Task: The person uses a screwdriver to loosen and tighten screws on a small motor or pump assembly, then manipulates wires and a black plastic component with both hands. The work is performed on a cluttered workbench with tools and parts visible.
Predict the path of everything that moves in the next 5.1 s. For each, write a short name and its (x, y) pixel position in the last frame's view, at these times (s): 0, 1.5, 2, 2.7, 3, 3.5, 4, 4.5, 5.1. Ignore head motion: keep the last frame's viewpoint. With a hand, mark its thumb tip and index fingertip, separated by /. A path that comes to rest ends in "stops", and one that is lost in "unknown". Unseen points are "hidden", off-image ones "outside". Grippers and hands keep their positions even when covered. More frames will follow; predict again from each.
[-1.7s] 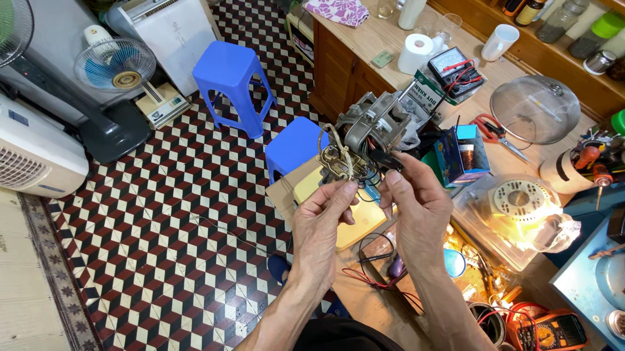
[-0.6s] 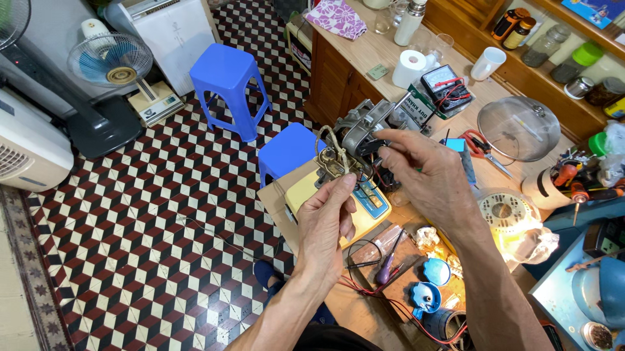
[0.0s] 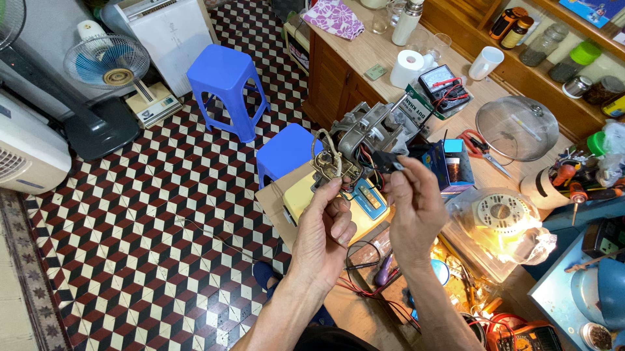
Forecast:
small black box capacitor: (387, 162) (364, 164) (365, 163) (366, 167) (366, 169) (364, 174) (357, 171) (344, 174) (340, 181)
left hand: (331, 185)/(343, 186) (355, 189)/(364, 188) (359, 203)/(360, 178) (347, 199)/(353, 177) (344, 193)/(353, 174) (349, 198)/(351, 185) (338, 181)/(336, 165) (346, 188)/(342, 168) (346, 196)/(338, 163)
right hand: (395, 177)/(403, 160) (379, 179)/(381, 166) (373, 186)/(371, 171) (360, 187)/(367, 177) (361, 188)/(367, 180) (362, 193)/(375, 175) (364, 193)/(375, 176) (364, 186)/(362, 166) (364, 188)/(365, 173)

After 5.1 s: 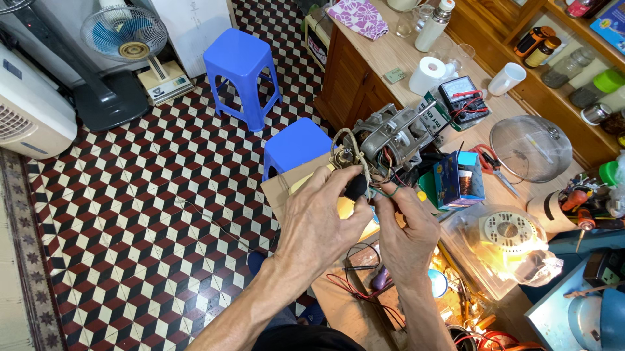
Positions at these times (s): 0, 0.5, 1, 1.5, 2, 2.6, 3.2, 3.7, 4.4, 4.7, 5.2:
small black box capacitor: (356, 186) (361, 193) (366, 188) (370, 194) (361, 194) (351, 197) (354, 211) (374, 211) (357, 224) (352, 228) (352, 226)
motor wire bundle with beige sleeve: (363, 164) (362, 165) (366, 157) (372, 165) (375, 163) (360, 171) (357, 173) (360, 173) (345, 184) stops
left hand: (361, 203)/(356, 167) (368, 211)/(352, 179) (376, 209)/(371, 175) (381, 214)/(369, 177) (369, 215)/(369, 182) (350, 189)/(353, 191) (359, 233)/(353, 199) (383, 233)/(371, 199) (362, 244)/(358, 209) (358, 247)/(355, 212) (359, 242)/(356, 204)
right hand: (379, 196)/(382, 180) (383, 196)/(380, 181) (381, 163)/(379, 150) (373, 188)/(386, 183) (408, 176)/(412, 178) (386, 181)/(386, 182) (383, 186)/(383, 185) (387, 189)/(389, 186) (373, 209)/(370, 206) (378, 207)/(366, 206) (380, 205)/(370, 200)

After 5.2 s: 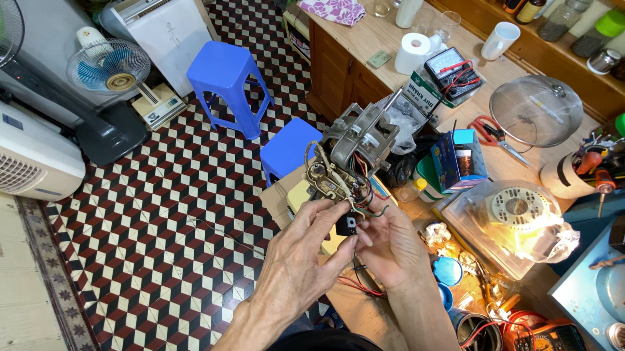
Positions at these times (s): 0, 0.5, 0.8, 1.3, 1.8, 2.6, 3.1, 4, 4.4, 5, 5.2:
small black box capacitor: (347, 225) (358, 225) (353, 227) (353, 229) (311, 185) (326, 183) (330, 193) (332, 191) (347, 190) stops
left hand: (353, 244)/(344, 204) (363, 246)/(356, 207) (356, 247)/(346, 210) (360, 249)/(347, 210) (318, 198)/(315, 171) (329, 199)/(325, 170) (323, 198)/(322, 169) (329, 206)/(328, 178) (345, 211)/(336, 193) (339, 219)/(337, 202) (339, 218)/(335, 202)
right hand: (376, 198)/(365, 193) (383, 198)/(374, 193) (382, 202)/(373, 200) (385, 205)/(374, 197) (383, 208)/(373, 202) (359, 178)/(362, 171) (370, 182)/(371, 174) (343, 223)/(340, 209) (360, 216)/(366, 185) (356, 222)/(374, 184) (348, 227)/(371, 186)

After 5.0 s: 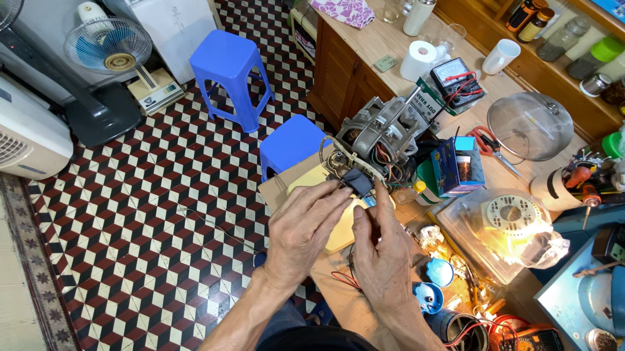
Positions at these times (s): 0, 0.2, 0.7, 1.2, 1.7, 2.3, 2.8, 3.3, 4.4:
small black box capacitor: (358, 181) (357, 182) (355, 175) (356, 173) (362, 174) (356, 191) (350, 201) (351, 204) (349, 207)
motor wire bundle with beige sleeve: (361, 163) (361, 163) (361, 163) (361, 163) (361, 163) (361, 163) (345, 186) (342, 183) (343, 188)
left hand: (345, 208)/(345, 191) (345, 207)/(342, 191) (350, 199)/(348, 188) (342, 200)/(346, 183) (350, 195)/(339, 185) (342, 212)/(354, 165) (338, 222)/(335, 172) (334, 225)/(335, 193) (336, 229)/(338, 199)
right hand: (359, 213)/(380, 178) (352, 218)/(377, 180) (345, 231)/(371, 188) (352, 225)/(370, 192) (352, 236)/(356, 226) (373, 238)/(382, 220) (365, 225)/(389, 206) (370, 211)/(381, 205) (363, 218)/(373, 207)

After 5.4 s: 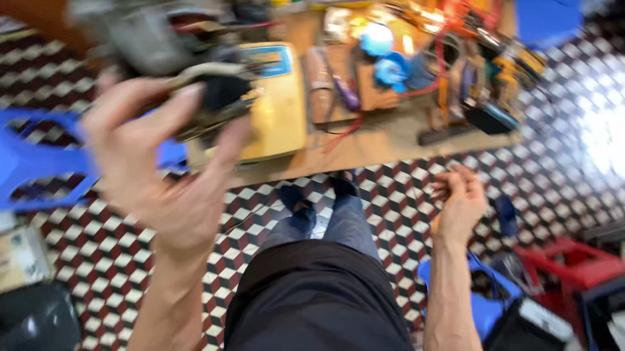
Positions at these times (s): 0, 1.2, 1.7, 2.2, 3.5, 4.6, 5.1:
small black box capacitor: (223, 92) hidden hidden hidden outside outside outside
right hand: (455, 174)/(454, 167) (402, 148)/(412, 133) (396, 145)/(401, 143) (391, 125)/(397, 119) (316, 23)/(312, 8) (307, 8)/outside (296, 31)/(296, 11)

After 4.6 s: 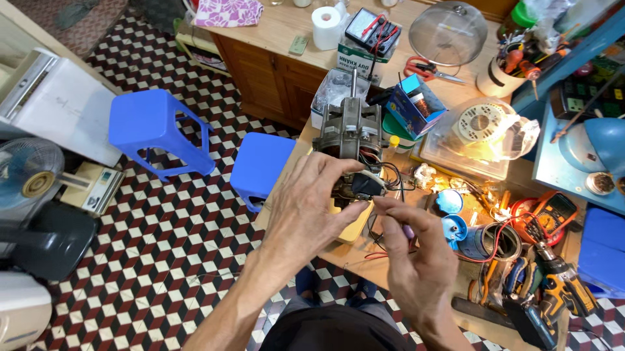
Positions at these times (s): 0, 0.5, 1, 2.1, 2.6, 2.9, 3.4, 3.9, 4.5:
small black box capacitor: (366, 185) (363, 182) (358, 187) (302, 188) (310, 183) (330, 175) (335, 178) (336, 201) (328, 218)
left hand: (364, 208)/(357, 165) (361, 203)/(348, 166) (355, 209)/(351, 169) (309, 211)/(308, 171) (311, 200)/(311, 167) (316, 189)/(316, 163) (321, 193)/(320, 168) (324, 196)/(330, 183) (316, 227)/(323, 198)
right hand: (392, 220)/(396, 209) (377, 224)/(384, 215) (371, 236)/(377, 223) (344, 255)/(347, 243) (334, 240)/(343, 228) (366, 216)/(366, 203) (381, 208)/(380, 198) (373, 221)/(370, 211) (349, 252)/(353, 239)

